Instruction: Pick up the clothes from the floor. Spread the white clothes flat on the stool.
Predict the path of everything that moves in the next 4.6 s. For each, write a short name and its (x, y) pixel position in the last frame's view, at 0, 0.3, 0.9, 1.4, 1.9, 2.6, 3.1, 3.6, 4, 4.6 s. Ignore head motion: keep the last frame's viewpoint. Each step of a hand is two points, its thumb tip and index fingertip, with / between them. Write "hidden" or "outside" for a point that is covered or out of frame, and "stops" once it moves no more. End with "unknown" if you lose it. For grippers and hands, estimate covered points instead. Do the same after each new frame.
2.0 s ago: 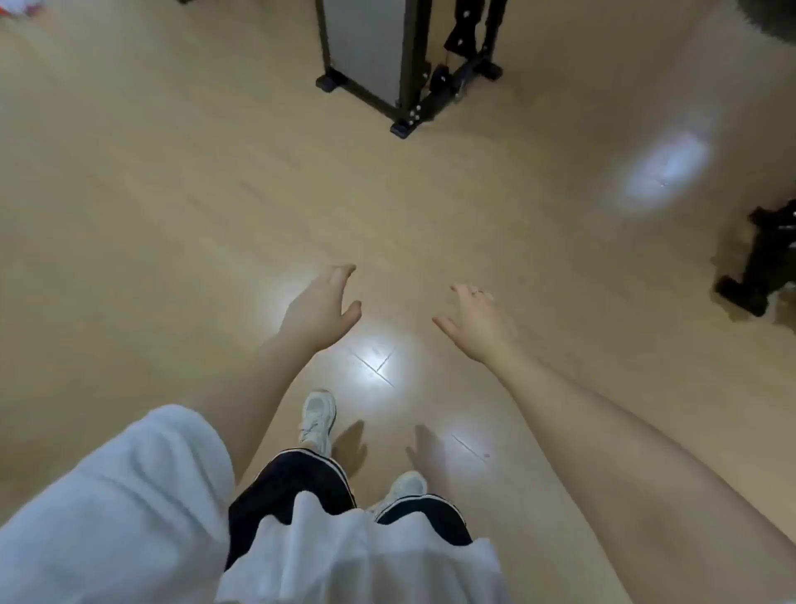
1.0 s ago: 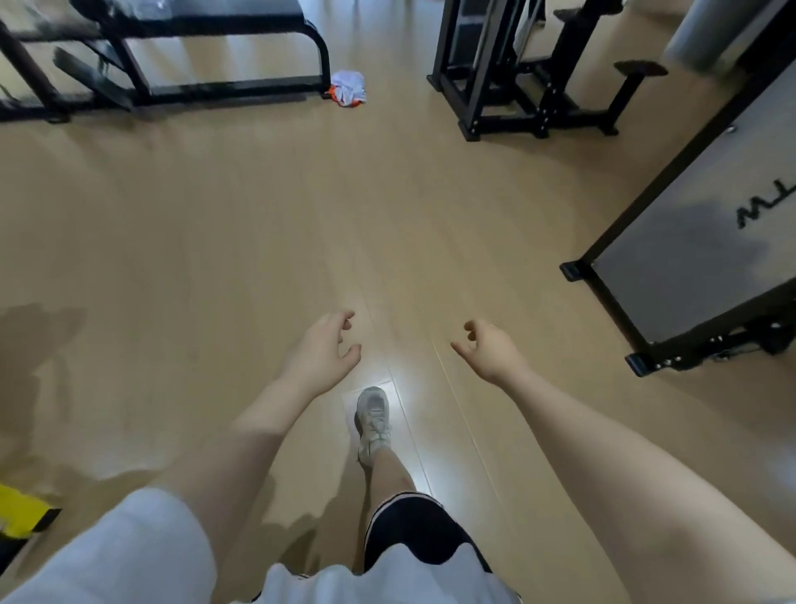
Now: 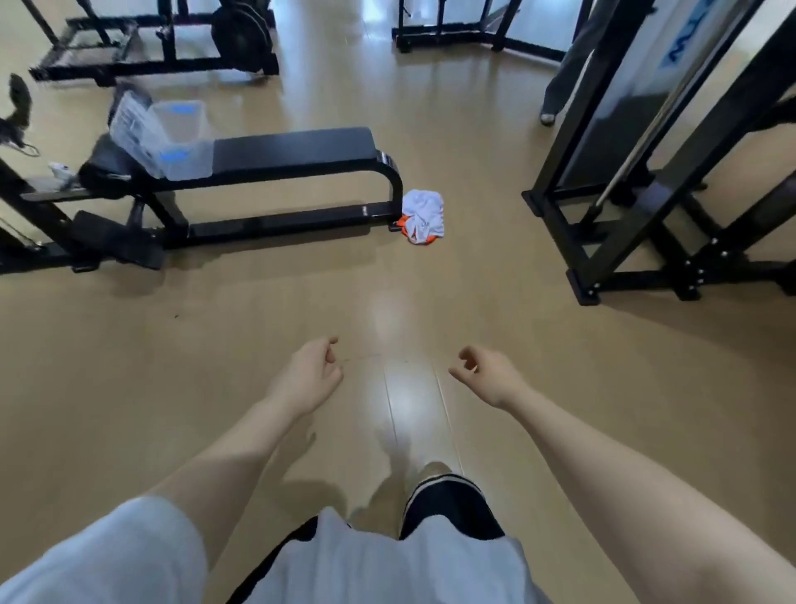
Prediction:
white tank top: (423, 215) (423, 215) (423, 215) (423, 215) (424, 204) (443, 85) (440, 70) (452, 81) (448, 82) (398, 124)
left hand: (334, 366)/(334, 346) (420, 207)/(417, 193) (403, 120)/(399, 121) (431, 160)/(429, 159) (421, 183)/(421, 183) (446, 41)/(445, 45) (442, 11)/(445, 17) (458, 31)/(460, 30) (454, 3)/outside (369, 58)/(378, 52)
right hand: (451, 368)/(461, 361) (490, 223)/(499, 222) (455, 124)/(454, 130) (442, 180)/(442, 184) (429, 201)/(429, 203) (453, 39)/(451, 40) (450, 36)/(452, 40) (466, 34)/(463, 34) (461, 94)/(468, 97) (442, 102)/(438, 107)

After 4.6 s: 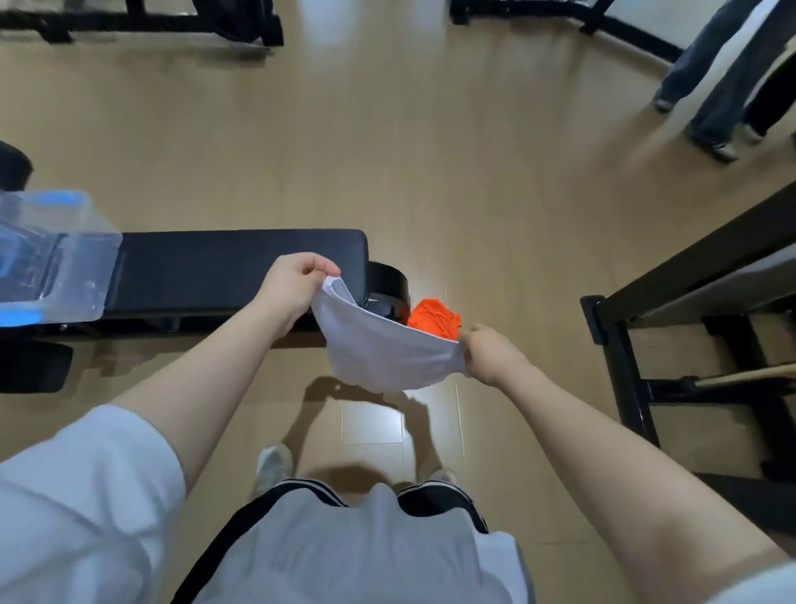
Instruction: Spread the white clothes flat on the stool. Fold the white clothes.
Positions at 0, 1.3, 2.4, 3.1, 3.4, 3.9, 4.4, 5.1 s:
white tank top: (383, 349) (430, 258) (246, 261) (270, 295) (264, 300) (260, 300) (252, 268) (267, 229)
left hand: (322, 275)/(340, 275) (446, 125)/(448, 126) (131, 185)/(138, 190) (194, 230)/(206, 222) (204, 239)/(211, 229) (193, 261)/(183, 263) (170, 207)/(155, 212) (199, 149)/(194, 148)
right hand: (470, 352)/(461, 349) (509, 236)/(510, 240) (120, 273)/(120, 271) (246, 240)/(250, 231) (246, 248)/(245, 250) (251, 256)/(256, 253) (270, 219)/(271, 218) (229, 219)/(234, 222)

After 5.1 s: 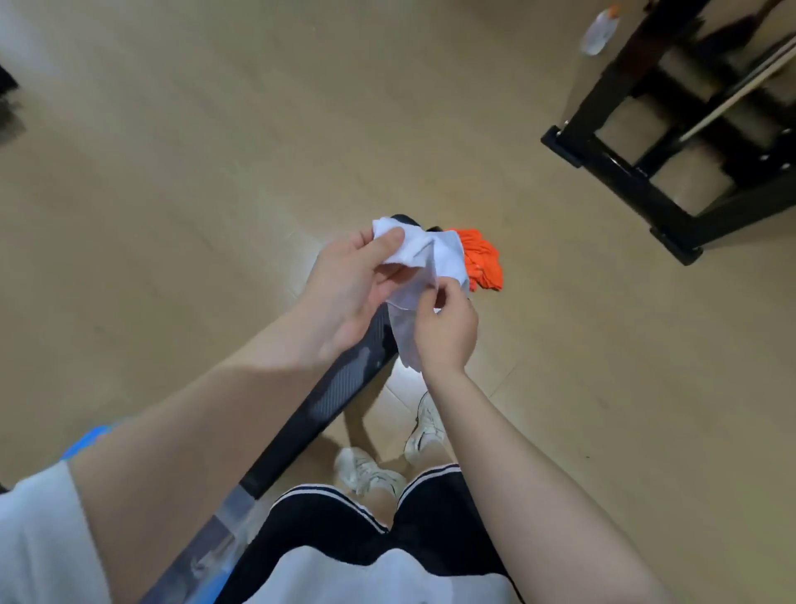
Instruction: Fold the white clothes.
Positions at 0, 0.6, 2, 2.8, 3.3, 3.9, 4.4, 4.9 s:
white tank top: (423, 274) (429, 281) (521, 140) (420, 210) (358, 302) (347, 326) (351, 327) (355, 336)
left hand: (399, 236)/(408, 238) (358, 213)/(361, 220) (487, 35)/(482, 36) (348, 154)/(340, 148) (224, 333)/(238, 331) (269, 391)/(267, 387) (362, 419)/(352, 423) (365, 400)/(368, 402)
right hand: (430, 291)/(426, 291) (503, 360)/(502, 344) (639, 143)/(645, 133) (467, 246)/(486, 238) (327, 416)/(335, 415) (378, 379)/(373, 382) (417, 351)/(413, 350) (412, 352)/(412, 355)

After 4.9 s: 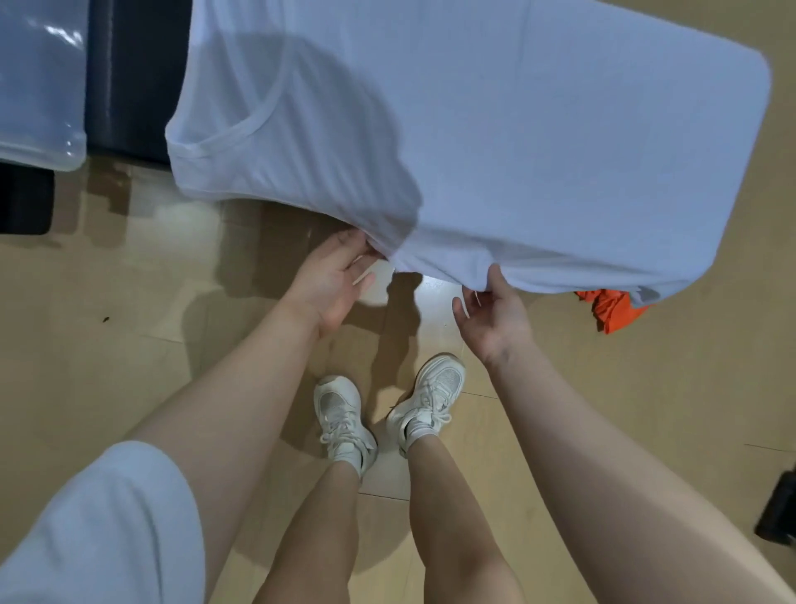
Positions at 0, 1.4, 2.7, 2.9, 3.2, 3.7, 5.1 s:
white tank top: (460, 143) (501, 169) (477, 94) (474, 74) (449, 66) (418, 65) (452, 85)
left hand: (365, 234)/(365, 240) (469, 243)/(486, 230) (397, 125)/(385, 109) (359, 150)/(341, 124) (332, 156)/(323, 162) (320, 108)/(311, 107) (275, 167)/(282, 180)
right hand: (485, 264)/(481, 267) (620, 298)/(620, 289) (693, 171)/(714, 158) (501, 132)/(487, 145) (395, 141)/(391, 115) (430, 69)/(431, 65) (568, 250)/(538, 232)

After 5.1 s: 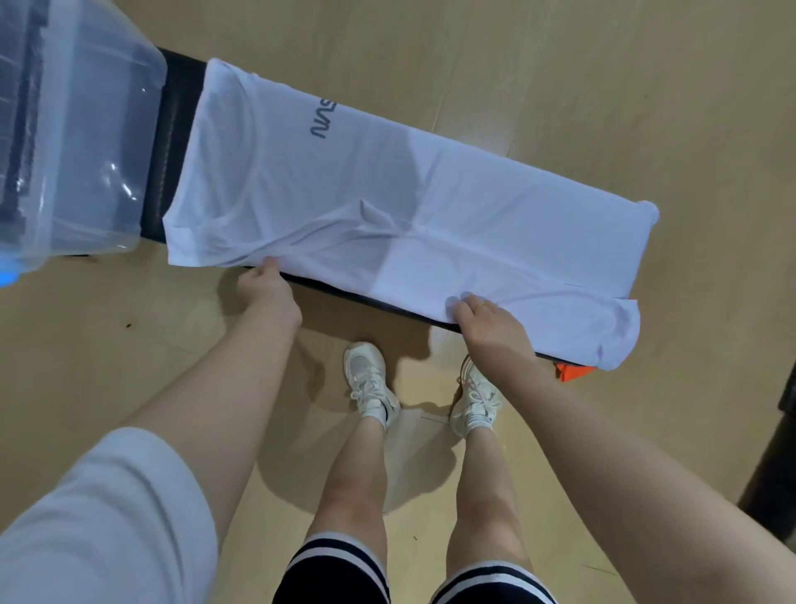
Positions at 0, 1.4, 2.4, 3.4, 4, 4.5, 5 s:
white tank top: (404, 218) (391, 206) (406, 212) (442, 231) (447, 226) (431, 228) (425, 222)
left hand: (274, 258)/(279, 265) (375, 84)/(380, 94) (351, 175)/(368, 160) (559, 216)/(548, 201) (532, 286)/(553, 267) (543, 289)/(535, 282) (492, 185)/(490, 185)
right hand: (485, 339)/(467, 320) (470, 123)/(459, 123) (519, 235)/(508, 212) (609, 198)/(605, 196) (654, 250)/(665, 263) (634, 291)/(650, 283) (651, 228)/(648, 230)

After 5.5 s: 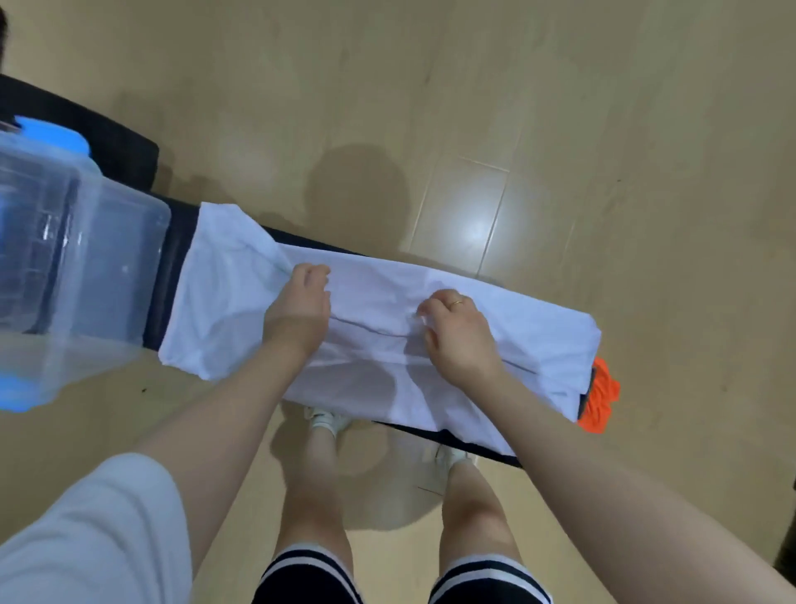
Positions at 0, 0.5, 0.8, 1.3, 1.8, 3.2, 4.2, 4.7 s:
white tank top: (379, 330) (369, 330) (340, 320) (356, 330) (346, 331) (275, 317) (210, 345) (308, 371)
left hand: (320, 286)/(322, 266) (240, 228)/(256, 215) (193, 214)/(213, 227) (199, 271)/(199, 234) (195, 290)/(193, 260) (153, 336)/(170, 326) (37, 317)/(46, 324) (193, 348)/(191, 356)
right hand: (430, 323)/(424, 306) (298, 303)/(299, 283) (306, 306)/(294, 285) (292, 375)/(297, 354) (308, 357)/(300, 334) (208, 260)/(209, 254) (122, 222)/(87, 226) (272, 244)/(242, 253)

